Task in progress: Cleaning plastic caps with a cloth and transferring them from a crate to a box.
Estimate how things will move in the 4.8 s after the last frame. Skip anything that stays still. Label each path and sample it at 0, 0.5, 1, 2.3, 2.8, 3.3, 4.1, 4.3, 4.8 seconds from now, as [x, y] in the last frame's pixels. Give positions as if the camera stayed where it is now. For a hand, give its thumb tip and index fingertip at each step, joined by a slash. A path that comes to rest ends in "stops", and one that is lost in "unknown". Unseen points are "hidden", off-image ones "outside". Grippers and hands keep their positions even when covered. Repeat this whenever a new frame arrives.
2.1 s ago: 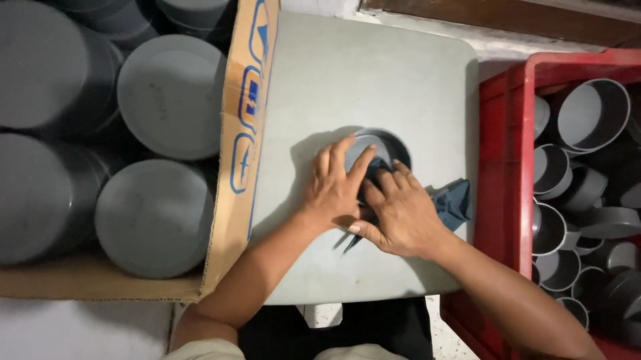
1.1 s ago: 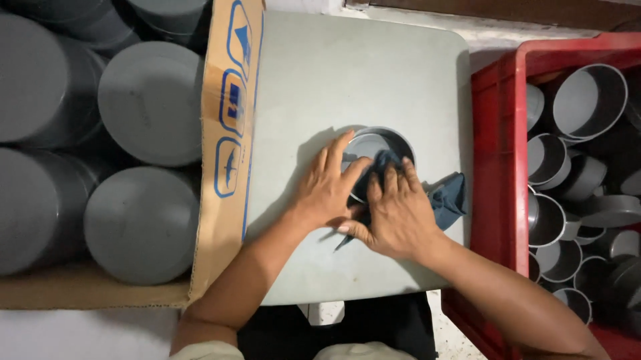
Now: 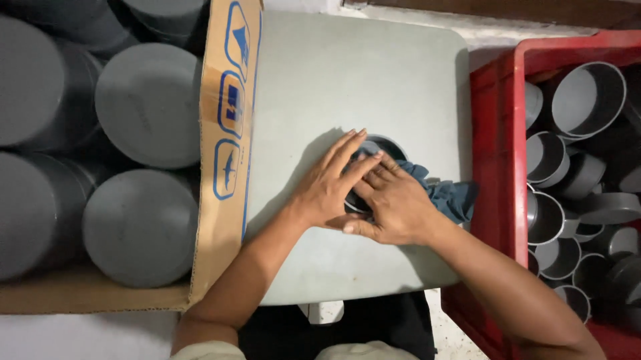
left hand: [374, 224]/[380, 157] [360, 183]/[372, 156] [378, 211]/[368, 156] [366, 240]/[375, 158] [371, 237]/[374, 152] [368, 224]/[377, 156] [360, 208]/[386, 160] [368, 206]/[382, 161] [367, 204]/[380, 155]
right hand: [342, 235]/[348, 177] [340, 233]/[365, 187] [340, 226]/[381, 173] [342, 230]/[368, 187] [337, 224]/[377, 171] [341, 224]/[352, 183] [379, 202]/[375, 191] [370, 205]/[369, 197] [369, 201]/[363, 196]

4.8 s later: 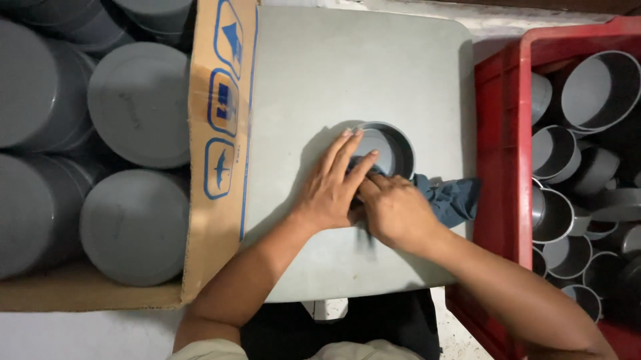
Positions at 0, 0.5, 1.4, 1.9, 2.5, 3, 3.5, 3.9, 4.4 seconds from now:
gray plastic cap: [378, 159] [334, 130] [375, 156] [364, 146] [365, 153] [362, 151] [359, 149] [359, 147] [353, 148]
dark blue cloth: [439, 199] [378, 218] [386, 235] [381, 231] [377, 234] [373, 235] [376, 233] [373, 235] [377, 226]
left hand: [366, 201]/[377, 152] [363, 171]/[311, 125] [377, 215]/[363, 137] [373, 191]/[349, 134] [365, 196]/[365, 143] [368, 194]/[362, 141] [362, 191]/[352, 143] [359, 190]/[357, 141] [365, 186]/[353, 141]
right hand: [367, 199]/[361, 194] [377, 212]/[374, 203] [407, 148]/[408, 117] [405, 201]/[413, 172] [385, 184]/[372, 176] [401, 158]/[396, 148] [380, 190]/[364, 186] [373, 196]/[357, 188] [406, 173]/[409, 146]

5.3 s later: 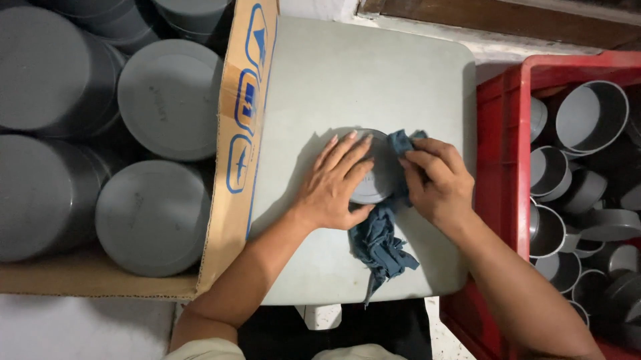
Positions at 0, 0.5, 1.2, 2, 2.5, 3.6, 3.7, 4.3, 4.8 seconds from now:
gray plastic cap: [367, 166] [359, 155] [369, 149] [367, 153] [370, 158] [351, 174] [350, 171] [354, 178] [358, 182]
left hand: [371, 205]/[374, 163] [374, 189]/[363, 144] [364, 189]/[369, 149] [377, 192]/[360, 143] [379, 197]/[364, 146] [378, 203]/[347, 164] [376, 196]/[348, 150] [362, 202]/[356, 160] [369, 210]/[366, 161]
right hand: [404, 161]/[407, 153] [380, 201]/[366, 177] [400, 168]/[409, 150] [419, 162]/[423, 146] [417, 158]/[429, 130] [391, 196]/[387, 168] [383, 198]/[378, 176] [398, 201]/[384, 173] [386, 212]/[380, 178]

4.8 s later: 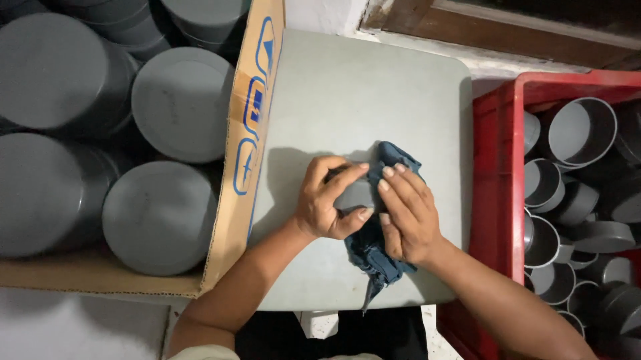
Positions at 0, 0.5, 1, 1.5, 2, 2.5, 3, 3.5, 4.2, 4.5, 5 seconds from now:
gray plastic cap: [358, 187] [362, 185] [361, 178] [364, 180] [374, 188] [373, 186] [375, 181] [375, 184] [519, 233] hidden hidden
left hand: [368, 214]/[366, 167] [358, 207]/[363, 165] [352, 199]/[353, 161] [360, 215]/[357, 176] [376, 225]/[370, 165] [387, 236]/[377, 199] [385, 228]/[383, 183] [383, 235]/[383, 177] unknown
right hand: [385, 217]/[380, 183] [384, 226]/[392, 168] [380, 219]/[396, 160] [395, 199]/[395, 151] [399, 214]/[390, 167] [408, 185]/[401, 144] [388, 198]/[376, 163] [390, 197]/[381, 162] unknown

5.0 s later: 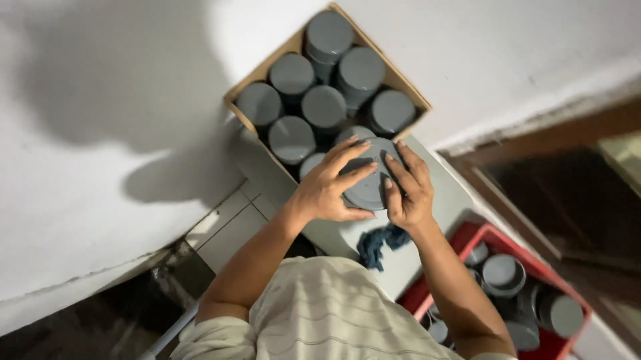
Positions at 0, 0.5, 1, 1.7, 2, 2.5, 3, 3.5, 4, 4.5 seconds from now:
gray plastic cap: [372, 174] [307, 74] [296, 73] [296, 63] [299, 64] [299, 64] [299, 64] hidden hidden hidden
gray plastic cap: [521, 334] [521, 334] [521, 334] [521, 334] [521, 334] [521, 334] [521, 334] [521, 334] [516, 320] [521, 325]
left hand: [376, 214]/[378, 165] [316, 96]/[306, 52] [305, 90]/[295, 57] [314, 89]/[306, 54] [354, 99]/[350, 60] [464, 201]/[486, 173] [515, 339]/[556, 332] [515, 336]/[547, 335] [499, 314]/[526, 316] [520, 317]/[540, 316]
right hand: [390, 181]/[388, 157] [315, 59]/[307, 49] [302, 56]/[295, 48] [315, 58]/[312, 49] [362, 77]/[364, 63] [486, 200]/[498, 190] [534, 352]/[556, 354] [533, 348]/[552, 353] [511, 318]/[543, 338] [519, 329]/[547, 345]

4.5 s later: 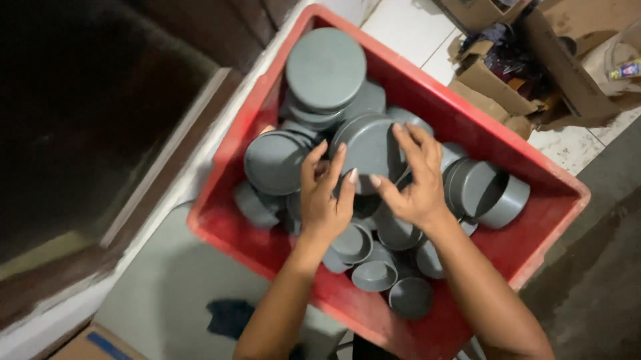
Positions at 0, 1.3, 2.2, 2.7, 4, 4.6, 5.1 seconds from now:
dark blue cloth: [232, 319] [287, 314] [259, 336] [275, 337] [274, 341] [269, 337] [266, 340]
gray plastic cap: [369, 153] outside [226, 345] [223, 355] [222, 347] [224, 340] [226, 344]
left hand: [349, 174]/[340, 146] outside [257, 349]/[209, 349] [253, 359]/[206, 355] [254, 352]/[205, 352] [253, 350]/[214, 349] [251, 352]/[217, 349]
right hand: [370, 181]/[397, 128] [277, 303]/[244, 289] [259, 348]/[225, 350] [237, 324]/[226, 322] [241, 329]/[224, 322] [247, 339]/[235, 335] [245, 349]/[234, 343]

